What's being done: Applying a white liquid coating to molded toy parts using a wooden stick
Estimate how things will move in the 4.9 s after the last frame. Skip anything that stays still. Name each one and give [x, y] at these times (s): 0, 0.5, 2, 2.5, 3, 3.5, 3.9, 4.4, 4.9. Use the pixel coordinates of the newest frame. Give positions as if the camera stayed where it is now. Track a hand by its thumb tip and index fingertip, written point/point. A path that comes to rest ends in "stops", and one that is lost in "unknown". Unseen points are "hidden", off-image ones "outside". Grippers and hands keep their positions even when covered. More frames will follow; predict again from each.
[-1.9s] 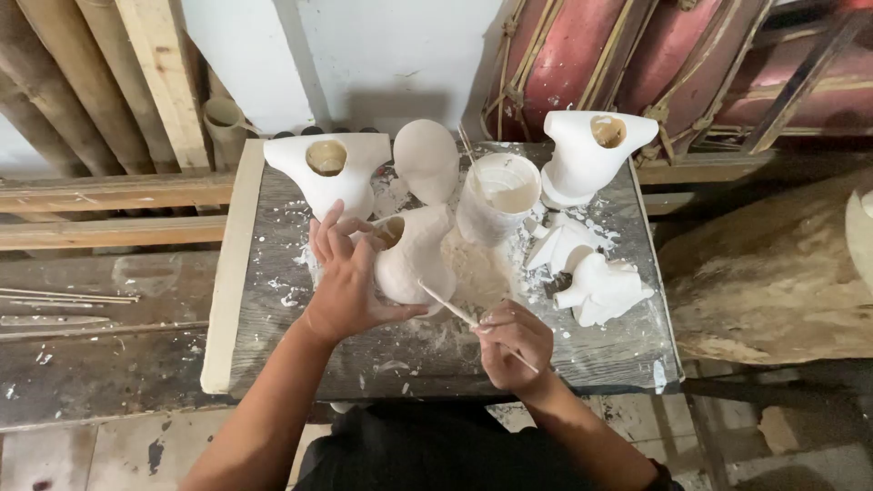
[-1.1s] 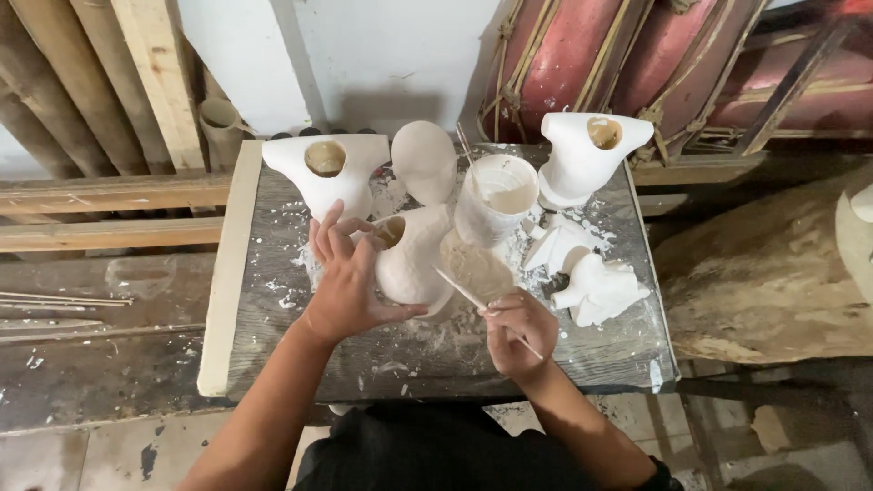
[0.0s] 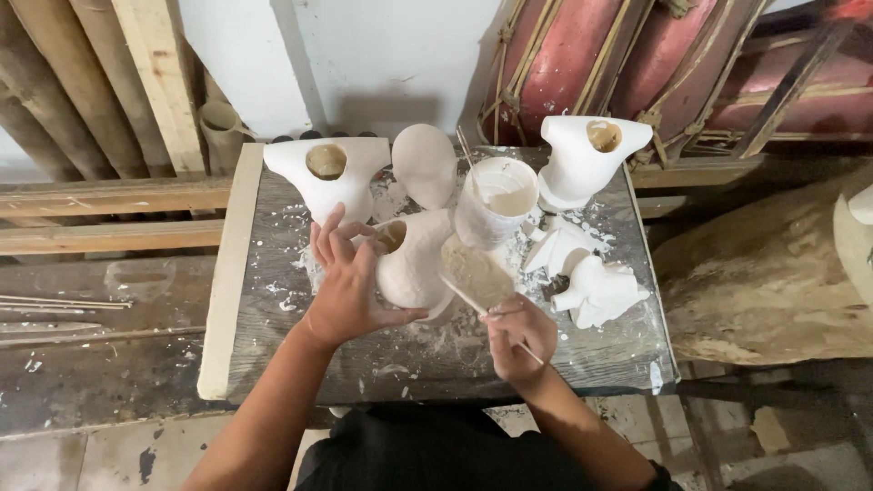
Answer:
thin wooden stick: [490, 316] [497, 303] [478, 327] [499, 306] [492, 327] [494, 321] [481, 333] [497, 324] [477, 339]
left hand: [429, 319]/[383, 252] [431, 319]/[384, 252] [433, 319]/[389, 250] [431, 319]/[388, 250] [434, 319]/[389, 252] [439, 314]/[400, 247] stops
right hand: [488, 321]/[485, 327] [492, 304]/[488, 310] [481, 334]/[480, 340] [500, 307]/[498, 313] [493, 334]/[491, 340] [495, 325]/[493, 332] [483, 343]/[481, 346] [497, 328]/[494, 336] [477, 345]/[475, 349]

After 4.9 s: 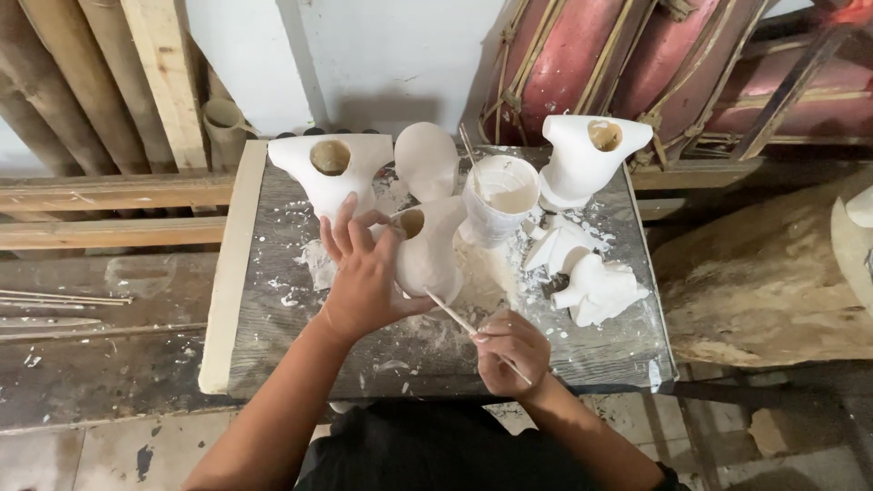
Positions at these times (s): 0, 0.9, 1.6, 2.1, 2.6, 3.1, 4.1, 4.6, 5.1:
white molded toy torso: [427, 247] [433, 251] [446, 252] [448, 254] [451, 253] [463, 257] [488, 258] stops
thin wooden stick: [477, 336] [544, 182] [504, 176] [509, 163] [513, 175] [507, 176] [507, 166] [510, 173] [510, 176]
left hand: [432, 308]/[401, 241] [442, 314]/[407, 246] [447, 312]/[421, 246] [449, 313]/[424, 248] [451, 314]/[428, 248] [452, 315]/[438, 251] [460, 311]/[468, 251] [470, 318]/[471, 251] [472, 315]/[470, 249]
right hand: [477, 342]/[475, 345] [541, 175]/[549, 178] [500, 178]/[498, 182] [506, 165]/[498, 171] [504, 179]/[503, 183] [502, 176]/[499, 184] [501, 171]/[492, 176] [508, 178]/[500, 184] [505, 184]/[496, 185]

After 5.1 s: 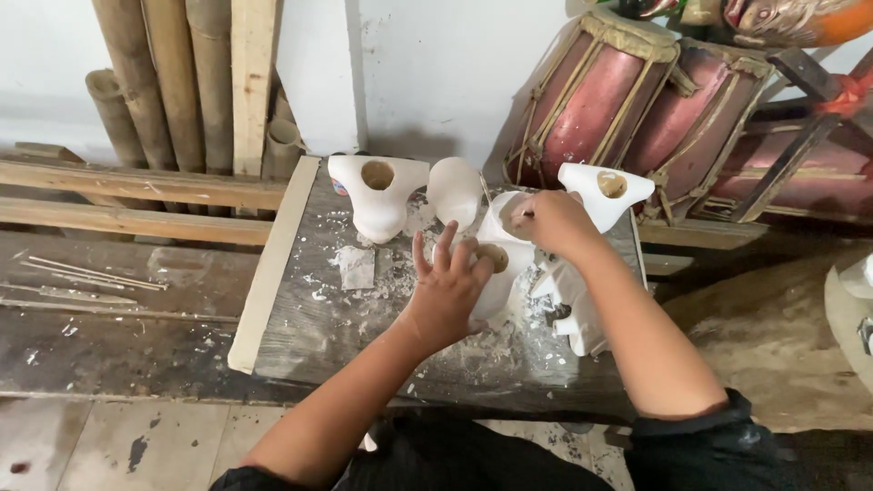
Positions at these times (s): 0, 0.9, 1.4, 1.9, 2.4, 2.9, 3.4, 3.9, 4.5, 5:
white molded toy torso: [498, 277] [487, 276] [489, 275] [488, 274] [487, 274] [473, 272] stops
thin wooden stick: [524, 214] [517, 208] [513, 214] [514, 206] [519, 201] [560, 198] [547, 230] [538, 217] [539, 230] [546, 231]
left hand: [477, 331]/[482, 271] [472, 329]/[469, 270] [473, 329]/[470, 270] [474, 326]/[473, 265] [473, 328]/[471, 269] [462, 328]/[451, 269] stops
right hand: [519, 220]/[511, 221] [515, 210]/[508, 216] [506, 217]/[501, 224] [509, 206]/[497, 212] [515, 204]/[513, 209] [579, 185]/[573, 182] [540, 229]/[528, 229] [555, 226]/[542, 220] [545, 230]/[541, 221] [548, 232]/[541, 225]

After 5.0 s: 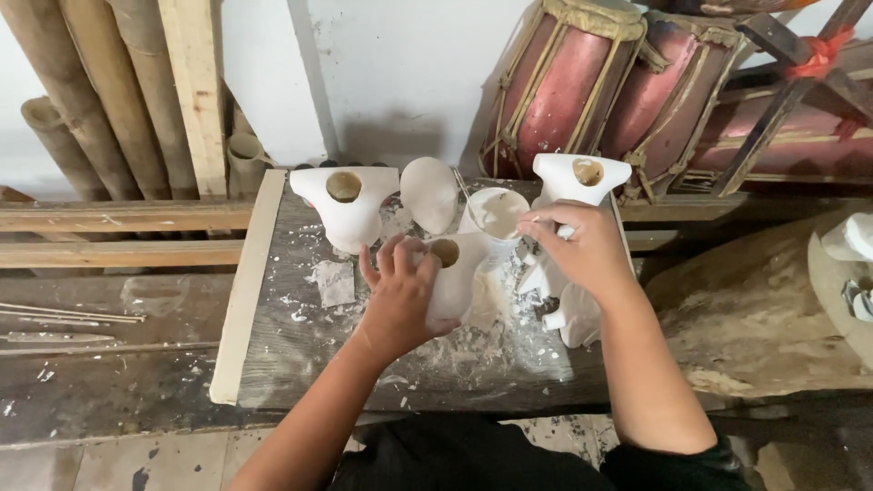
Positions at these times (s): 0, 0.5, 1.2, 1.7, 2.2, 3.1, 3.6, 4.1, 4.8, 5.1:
white molded toy torso: [453, 273] [453, 272] [429, 269] [435, 265] [436, 266] [425, 265] stops
thin wooden stick: [524, 226] [516, 240] [532, 238] [533, 236] [527, 222] [486, 321] [485, 326] [493, 317] [495, 317] [488, 327]
left hand: [452, 331]/[433, 272] [450, 331]/[431, 273] [438, 325]/[407, 264] [449, 324]/[419, 256] [447, 328]/[414, 255] [443, 314]/[406, 249] stops
right hand: [525, 227]/[518, 221] [510, 243]/[526, 247] [543, 241]/[540, 242] [547, 236]/[542, 233] [557, 237]/[558, 237] [486, 325]/[489, 329] [480, 326]/[483, 334] [489, 318]/[491, 325] [494, 318]/[494, 326] [489, 328]/[488, 336]

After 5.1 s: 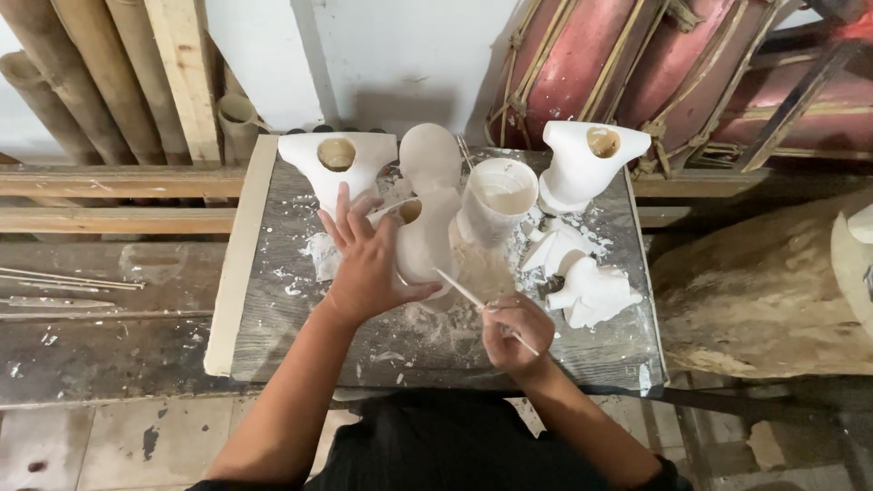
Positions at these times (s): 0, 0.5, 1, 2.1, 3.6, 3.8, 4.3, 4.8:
white molded toy torso: [423, 240] [424, 241] [425, 240] [424, 247] [423, 249] [422, 250] [419, 253] [416, 259]
thin wooden stick: [486, 310] [498, 301] [475, 316] [495, 310] [505, 296] [487, 272] [453, 264] [451, 278]
left hand: [439, 296]/[402, 224] [442, 298]/[405, 227] [437, 298]/[405, 225] [441, 306]/[404, 234] [439, 309]/[401, 239] [442, 310]/[405, 237] [436, 309]/[400, 238] [435, 314]/[396, 246]
right hand: [486, 310]/[486, 319] [495, 299]/[494, 310] [470, 318]/[473, 326] [492, 313]/[492, 320] [495, 294]/[496, 302] [511, 267]/[514, 273] [470, 258]/[467, 263] [458, 259]/[466, 271]

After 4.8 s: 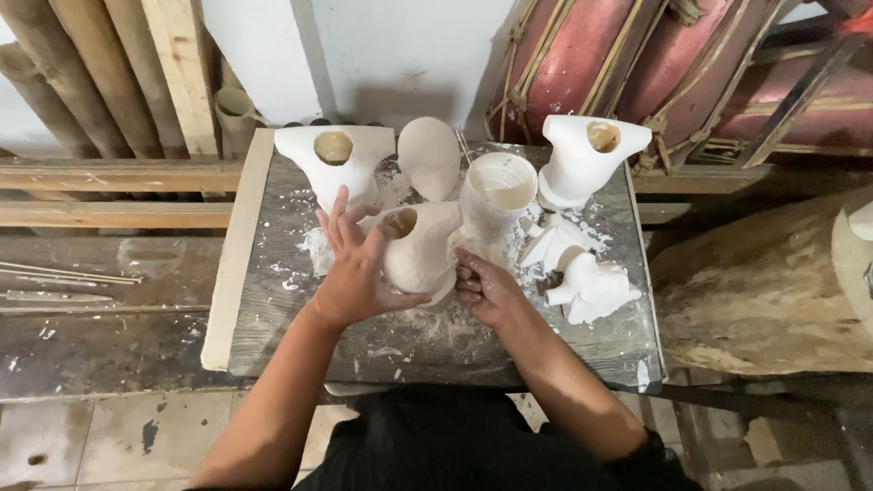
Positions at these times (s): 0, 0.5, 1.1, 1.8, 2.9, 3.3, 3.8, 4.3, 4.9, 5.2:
thin wooden stick: [452, 270] [450, 271] [505, 281] [505, 284] [503, 287] [500, 293] [503, 292] [506, 286] [495, 304] [489, 309]
right hand: [459, 252]/[467, 263] [458, 253]/[468, 267] [511, 287]/[508, 284] [503, 284]/[499, 283] [502, 285]/[497, 285] [502, 291]/[497, 293] [497, 288]/[494, 292] [502, 282]/[498, 284] [494, 302]/[489, 303] [491, 309]/[486, 308]

